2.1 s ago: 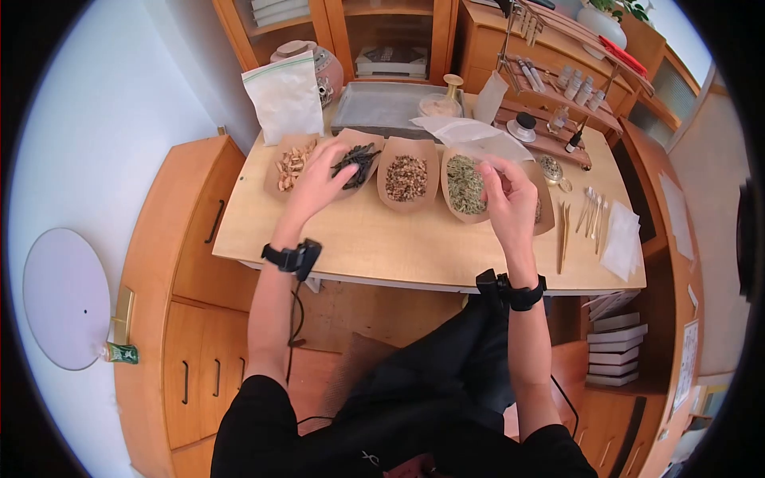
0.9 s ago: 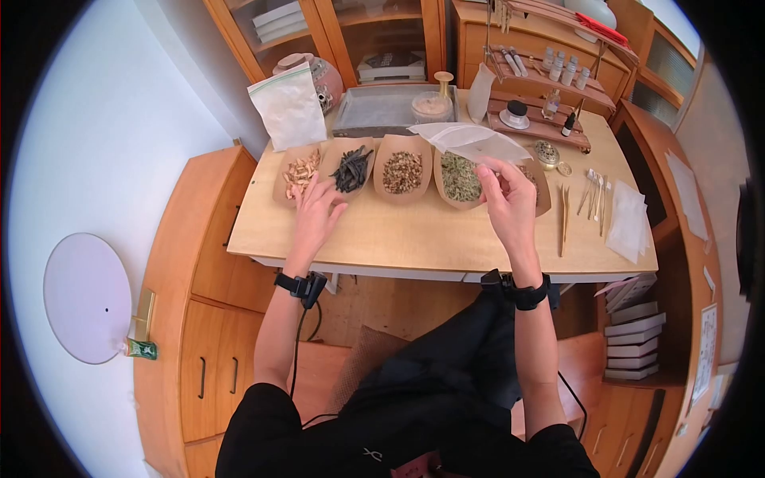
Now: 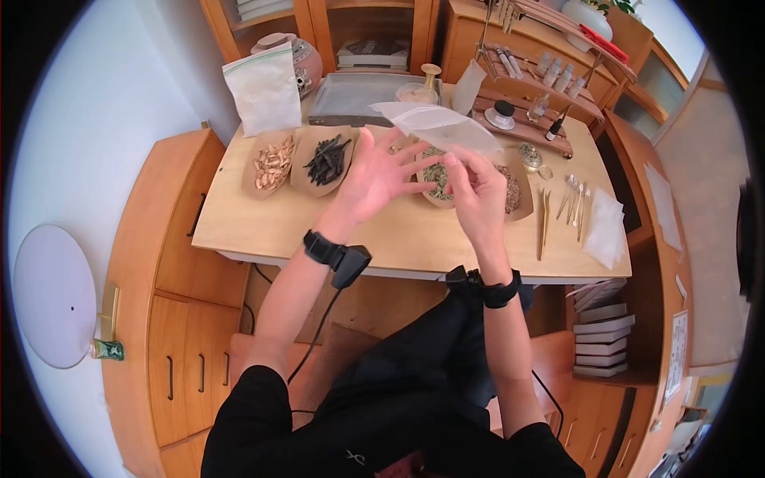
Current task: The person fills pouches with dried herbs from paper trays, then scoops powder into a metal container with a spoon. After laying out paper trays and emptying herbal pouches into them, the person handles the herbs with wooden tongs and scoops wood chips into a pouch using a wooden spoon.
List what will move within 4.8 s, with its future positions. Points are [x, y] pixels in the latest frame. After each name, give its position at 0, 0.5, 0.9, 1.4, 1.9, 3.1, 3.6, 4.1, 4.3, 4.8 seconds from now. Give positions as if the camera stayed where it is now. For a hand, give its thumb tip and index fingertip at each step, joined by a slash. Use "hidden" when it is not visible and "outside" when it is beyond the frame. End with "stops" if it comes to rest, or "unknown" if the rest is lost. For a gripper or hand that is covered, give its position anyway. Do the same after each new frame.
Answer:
translucent white mesh pouch: [438, 127] [418, 135] [408, 134] [409, 125] [410, 119] [409, 125] [386, 123] stops
left hand: [359, 125]/[422, 132] [355, 113]/[419, 109] [348, 114]/[412, 105] [350, 115]/[410, 103] [355, 117]/[411, 109] [365, 123]/[407, 121] [342, 117]/[379, 101] [346, 117]/[378, 101] [350, 119]/[380, 105] [352, 119]/[385, 107]
right hand: [446, 161]/[443, 151] [420, 166]/[418, 166] [410, 170]/[415, 144] [416, 170]/[432, 131] [406, 153]/[408, 134] [384, 165]/[392, 154] [475, 195]/[476, 181] [544, 230]/[548, 224] [541, 228]/[545, 222] [541, 229]/[552, 218]

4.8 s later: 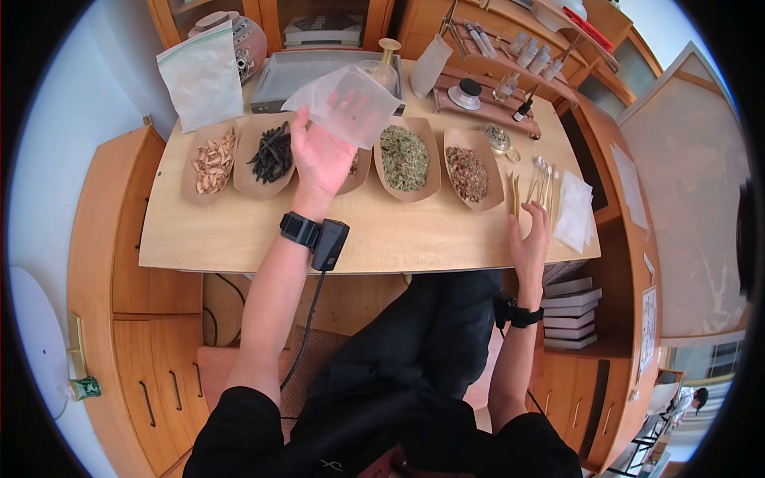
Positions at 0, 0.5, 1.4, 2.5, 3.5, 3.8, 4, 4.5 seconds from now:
translucent white mesh pouch: [348, 105] [349, 105] [350, 104] [354, 107] [343, 100] [317, 91] [289, 67] [220, 65]
paper tray of green herbs: [405, 159] [405, 159] [415, 177] [414, 178] [410, 173] stops
right hand: [513, 219]/[525, 207] [421, 221]/[427, 197] [430, 235]/[440, 214] [409, 225]/[443, 199] [406, 229]/[441, 201] [515, 232]/[527, 220] [526, 233]/[538, 223] [536, 221]/[539, 216]

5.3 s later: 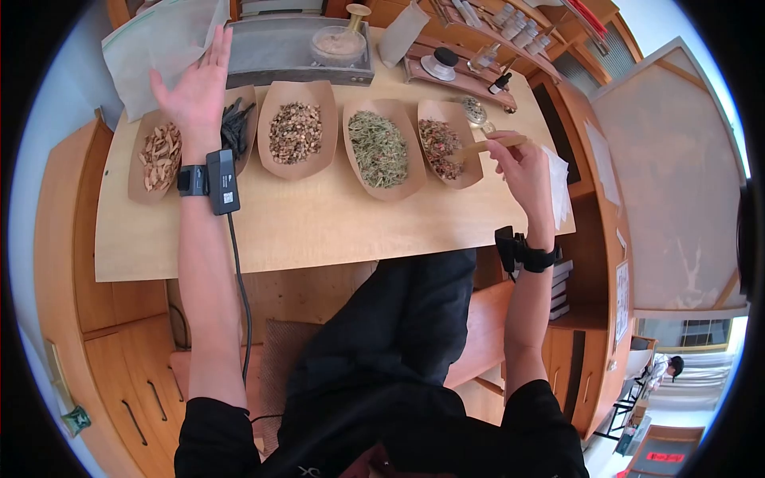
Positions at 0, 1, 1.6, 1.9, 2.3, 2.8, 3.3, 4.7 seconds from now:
translucent white mesh pouch: [173, 42] [182, 36] [186, 36] [187, 38] [186, 35] [187, 35] [190, 34] [199, 36]
wooden tongs: [488, 146] [473, 95] [480, 100] [477, 101] [481, 98] [483, 91] [485, 96] [482, 140]
left hand: [151, 72]/[204, 33] [158, 65]/[207, 31] [165, 62]/[207, 32] [163, 63]/[206, 34] [166, 64]/[205, 35] [165, 62]/[207, 32] [168, 62]/[208, 32] [172, 62]/[214, 36]
right hand: [491, 144]/[490, 140] [471, 91]/[469, 91] [476, 105]/[477, 106] [474, 101]/[476, 102] [481, 102]/[473, 101] [487, 98]/[478, 94] [486, 100]/[480, 97] [501, 142]/[500, 137]

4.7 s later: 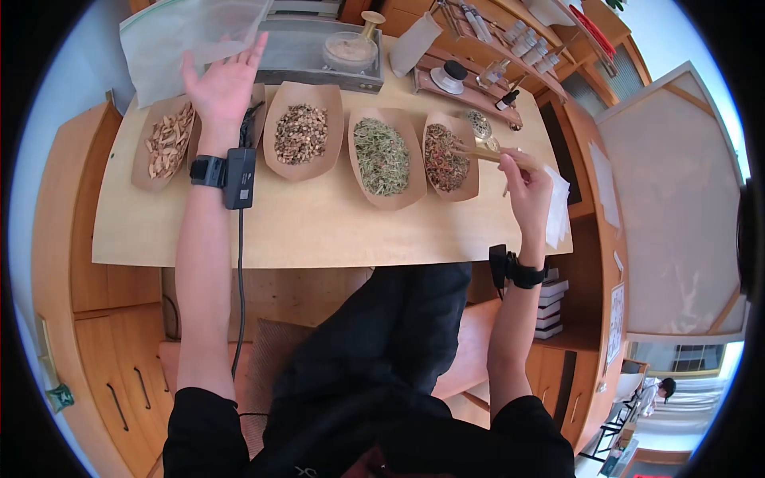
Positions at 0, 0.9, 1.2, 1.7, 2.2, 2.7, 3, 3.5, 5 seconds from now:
translucent white mesh pouch: [215, 30] [223, 33] [226, 35] [224, 38] [223, 37] [222, 39] [226, 41] [222, 43] [150, 67]
wooden tongs: [484, 154] [432, 149] [419, 157] [421, 170] [428, 147] [430, 145] [378, 113] [336, 114] [321, 113]
right hand: [504, 158]/[503, 153] [440, 157]/[441, 145] [431, 165]/[430, 152] [434, 174]/[433, 162] [437, 150]/[435, 142] [433, 143]/[435, 138] [391, 115]/[392, 106] [339, 119]/[342, 109] [323, 110]/[329, 101]

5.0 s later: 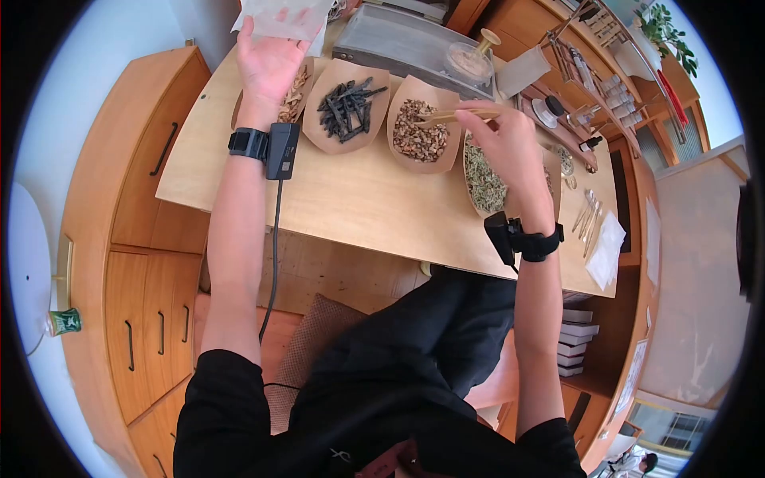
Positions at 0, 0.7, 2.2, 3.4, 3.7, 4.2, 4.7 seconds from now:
translucent white mesh pouch: [282, 17] [292, 4] [482, 129] [483, 71] [489, 77] stops
paper tray of green herbs: [484, 179] [484, 179] [484, 179] [484, 179] [488, 173] [491, 195] [493, 202]
wooden tongs: [455, 117] [479, 124] [589, 237] [585, 231] stops
left hand: [253, 15]/outside [247, 16]/[286, 3] [455, 113]/[486, 114] [451, 58]/[479, 67] [451, 60]/[483, 71] [449, 60]/[478, 68] [450, 60]/[478, 67]
right hand: [464, 116]/[465, 109] [479, 123]/[478, 118] [578, 250]/[590, 242] [501, 246]/[519, 224] [486, 235]/[518, 213] [495, 255]/[527, 233] [481, 249]/[524, 229]

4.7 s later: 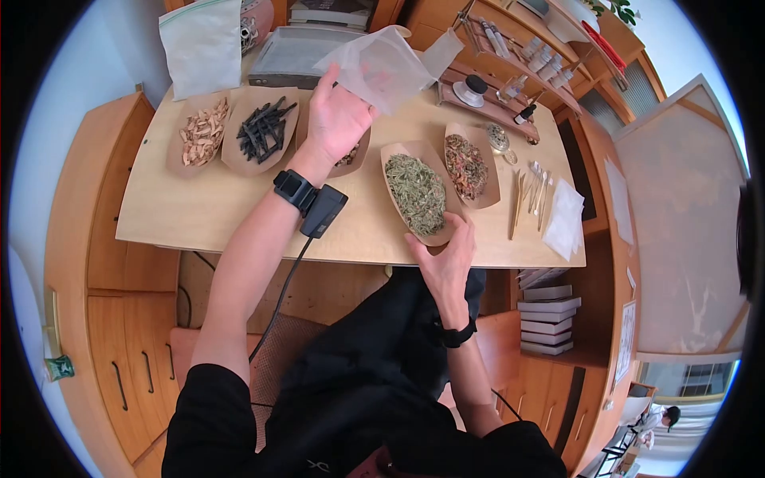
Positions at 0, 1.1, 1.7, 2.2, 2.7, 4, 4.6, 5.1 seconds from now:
translucent white mesh pouch: [380, 68] [384, 72] [395, 82] [396, 83] [404, 88] [419, 98] [427, 106] [426, 103]
paper tray of green herbs: [418, 192] [431, 213] [473, 175] [465, 143] [472, 126] [491, 107] stops
left hand: [333, 64]/[369, 63] [337, 65]/[373, 67] [348, 68]/[386, 65] [366, 73]/[402, 71] [374, 79]/[404, 79] [389, 87]/[414, 87] [403, 101]/[418, 90] [404, 105]/[420, 93]
right hand: [410, 241]/[452, 213] [438, 247]/[477, 220] [490, 227]/[525, 202] [482, 185]/[525, 161] [490, 164]/[529, 134] [522, 134]/[541, 83] [526, 139]/[542, 83] [531, 128]/[546, 76]

